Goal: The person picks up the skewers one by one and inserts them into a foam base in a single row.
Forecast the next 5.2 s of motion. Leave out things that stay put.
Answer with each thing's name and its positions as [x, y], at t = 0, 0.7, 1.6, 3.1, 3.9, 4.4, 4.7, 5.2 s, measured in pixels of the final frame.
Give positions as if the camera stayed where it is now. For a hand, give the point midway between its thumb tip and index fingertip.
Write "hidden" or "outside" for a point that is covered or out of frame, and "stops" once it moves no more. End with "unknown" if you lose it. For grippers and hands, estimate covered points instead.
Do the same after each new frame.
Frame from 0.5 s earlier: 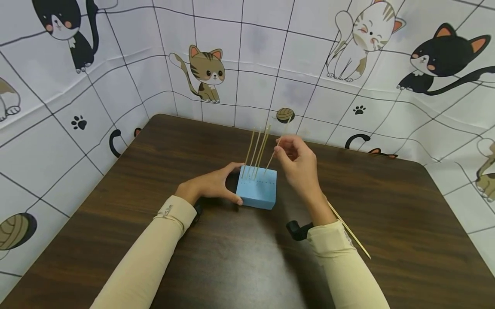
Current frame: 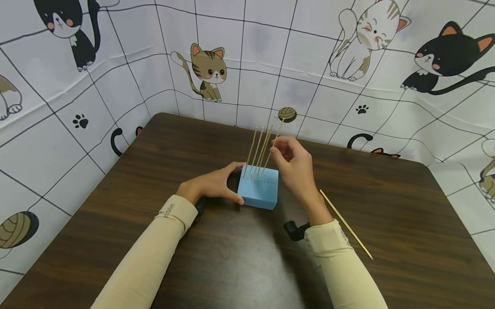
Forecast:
thin bamboo skewer: [346, 225] [346, 225] [346, 225] [346, 224] [348, 223] [343, 193] [320, 173] [295, 156]
right hand: [269, 146] [265, 154] [282, 164] [335, 216] [339, 215] [334, 181] [317, 165] [293, 152]

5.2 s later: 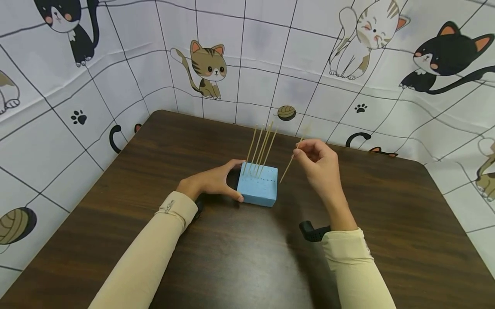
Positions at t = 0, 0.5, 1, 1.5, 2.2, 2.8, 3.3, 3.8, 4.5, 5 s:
thin bamboo skewer: [295, 154] [279, 148] [275, 147] [273, 148] stops
right hand: [292, 149] [276, 147] [272, 146] [270, 148] [269, 151] [280, 154] [302, 169] [323, 188] [334, 211] [332, 219]

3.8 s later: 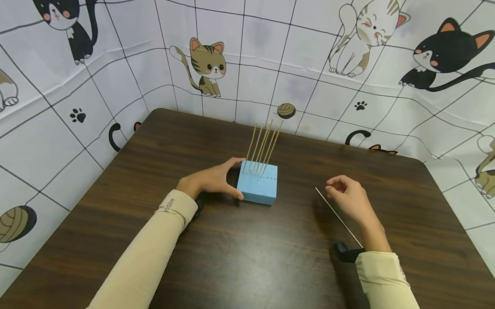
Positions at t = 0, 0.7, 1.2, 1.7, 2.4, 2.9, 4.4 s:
thin bamboo skewer: [341, 221] [341, 220] [342, 221] [341, 221] [341, 221] [336, 194] [283, 149]
right hand: [323, 186] [333, 208] [331, 216] [335, 211] [332, 216] [329, 186] [278, 149]

